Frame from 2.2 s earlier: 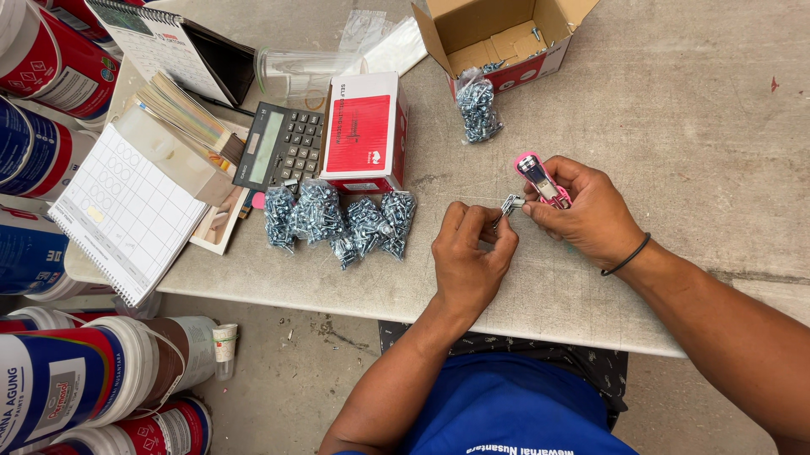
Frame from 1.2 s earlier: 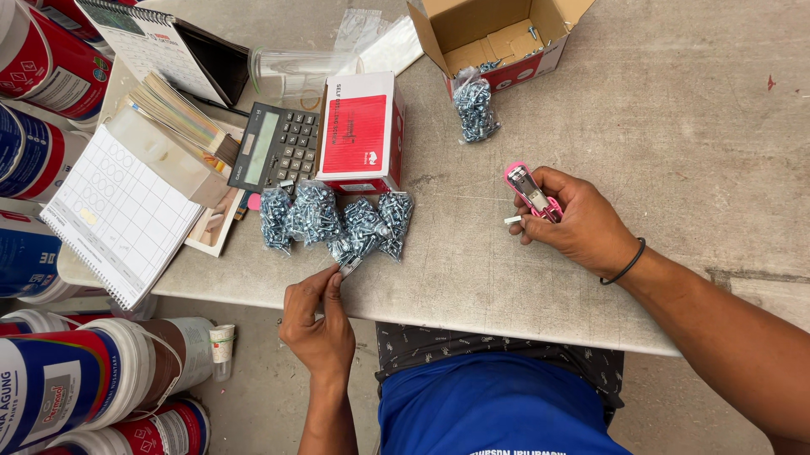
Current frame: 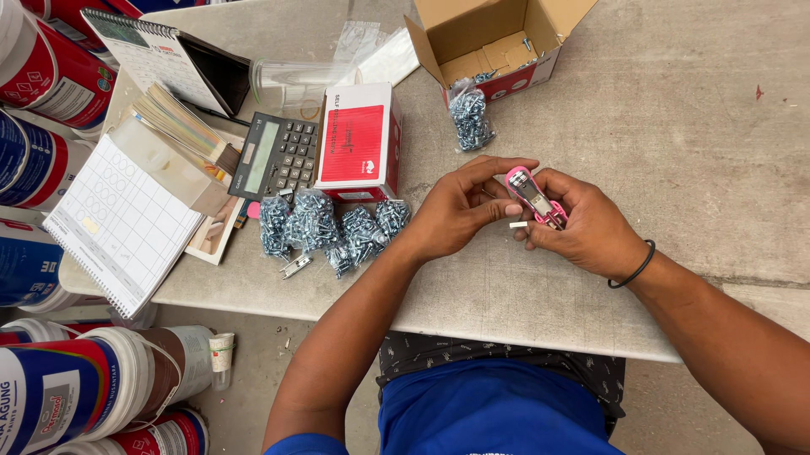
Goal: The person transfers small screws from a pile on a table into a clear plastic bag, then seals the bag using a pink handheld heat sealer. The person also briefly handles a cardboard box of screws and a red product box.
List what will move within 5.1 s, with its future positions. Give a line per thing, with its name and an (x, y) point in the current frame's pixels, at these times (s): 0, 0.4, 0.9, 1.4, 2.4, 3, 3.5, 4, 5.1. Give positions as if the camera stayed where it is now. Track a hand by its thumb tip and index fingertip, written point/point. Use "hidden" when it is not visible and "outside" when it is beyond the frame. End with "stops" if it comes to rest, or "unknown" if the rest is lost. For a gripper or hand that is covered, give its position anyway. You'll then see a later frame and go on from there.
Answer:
pink mini stapler: (535, 198) (524, 192) (533, 210) (526, 206) (523, 207) (526, 214) (540, 202) (537, 198) (535, 206)
short strip of staples: (518, 225) (526, 219) (539, 210) hidden hidden hidden (516, 193) (518, 193) hidden
left hand: (529, 211)/(535, 163) (510, 195)/(510, 167) (522, 212)/(523, 189) (528, 212)/(531, 192) (523, 213)/(528, 191) (525, 227)/(532, 200) (512, 203)/(514, 182) (513, 205)/(515, 184) (531, 220)/(529, 198)
right hand: (523, 232)/(519, 204) (545, 215)/(542, 186) (547, 197)/(539, 198) (548, 194)/(536, 205) (536, 203)/(530, 211) (534, 219)/(524, 206) (575, 237)/(559, 172) (559, 229)/(557, 185) (544, 222)/(533, 192)

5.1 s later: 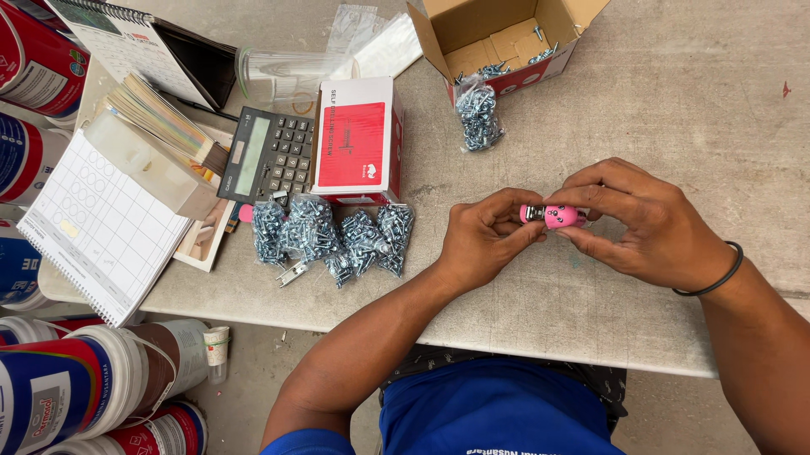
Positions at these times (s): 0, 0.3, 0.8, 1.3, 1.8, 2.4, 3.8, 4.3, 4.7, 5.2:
pink mini stapler: (552, 216) (554, 210) (559, 202) (588, 179) (585, 177) (603, 185) (602, 165) stops
clear plastic bag of screws: (477, 116) (477, 116) (477, 116) (477, 116) (486, 118) (540, 203) (554, 227) (551, 228) stops
left hand: (545, 228)/(543, 205) (548, 229)/(545, 203) (545, 226)/(537, 200) (461, 94)/(448, 69) (467, 97)/(468, 90) (529, 186)/(534, 185) (550, 207)/(546, 223) (548, 214)/(555, 204) (543, 210)/(548, 209) (545, 207)/(548, 203)
right hand: (561, 233)/(551, 202) (567, 226)/(556, 187) (549, 230)/(542, 173) (578, 206)/(569, 153) (577, 199)/(575, 149) (564, 210)/(573, 163) (559, 211)/(553, 202) (559, 209)/(546, 208) (555, 206)/(552, 201) (564, 197)/(562, 194)

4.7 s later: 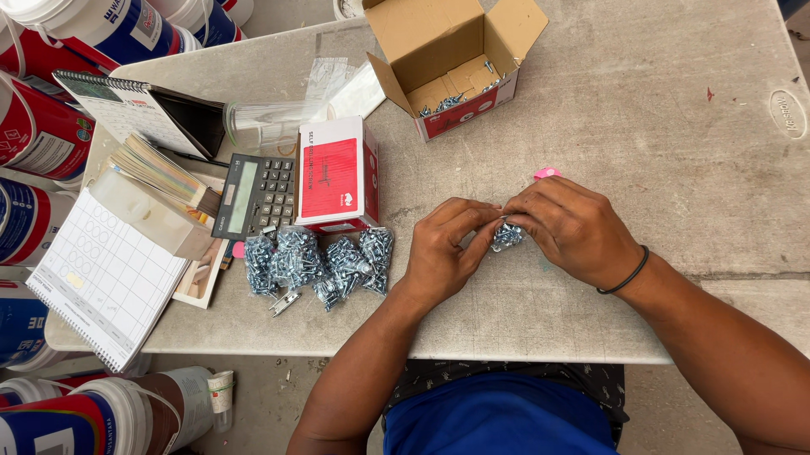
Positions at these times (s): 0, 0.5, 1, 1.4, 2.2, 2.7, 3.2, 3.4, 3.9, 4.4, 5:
pink mini stapler: (547, 176) (547, 176) (547, 193) (539, 207) (523, 204) (509, 193) (507, 194) (508, 196) (507, 199) stops
left hand: (500, 220)/(503, 218) (502, 217)/(504, 213) (502, 219)/(503, 214) (501, 220)/(502, 215) (500, 227)/(501, 219) (488, 215)/(494, 211) (488, 215)/(493, 214) (493, 216)/(490, 208) (493, 218)/(491, 209) (490, 220)/(488, 211) (476, 225)/(467, 208)
right hand: (510, 215)/(507, 211) (517, 206)/(516, 204) (552, 216)/(540, 173) (547, 225)/(531, 187) (519, 234)/(513, 181) (501, 219)/(507, 148) (499, 219)/(504, 186) (498, 217)/(503, 186) (492, 213)/(497, 188) (503, 215)/(495, 180) (492, 219)/(494, 184)

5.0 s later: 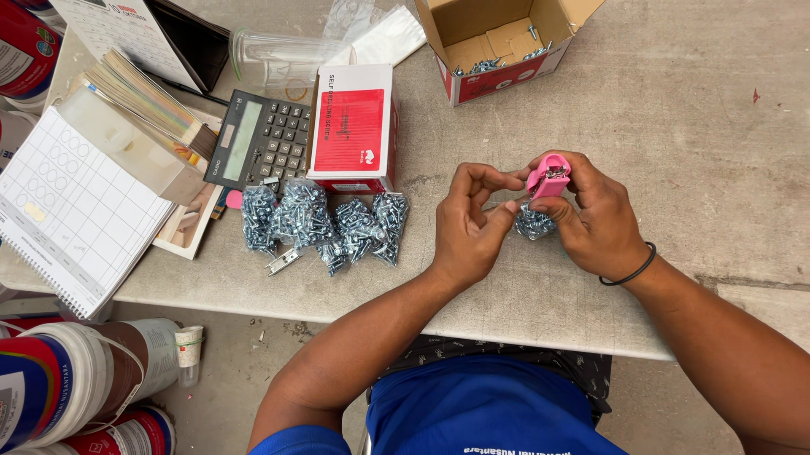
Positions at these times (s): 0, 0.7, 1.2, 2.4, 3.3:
pink mini stapler: (548, 179) (551, 172) (613, 143) (436, 231) (610, 195)
clear plastic bag of screws: (534, 221) (542, 221) (534, 200) (336, 217) (335, 225)
left hand: (514, 201)/(506, 182) (556, 209)/(545, 145) (559, 219)/(547, 175) (369, 220)/(340, 204) (465, 68)/(412, 69)
right hand: (530, 197)/(536, 160) (544, 191)/(543, 163) (608, 153)/(596, 129) (437, 247)/(420, 212) (521, 119)/(519, 43)

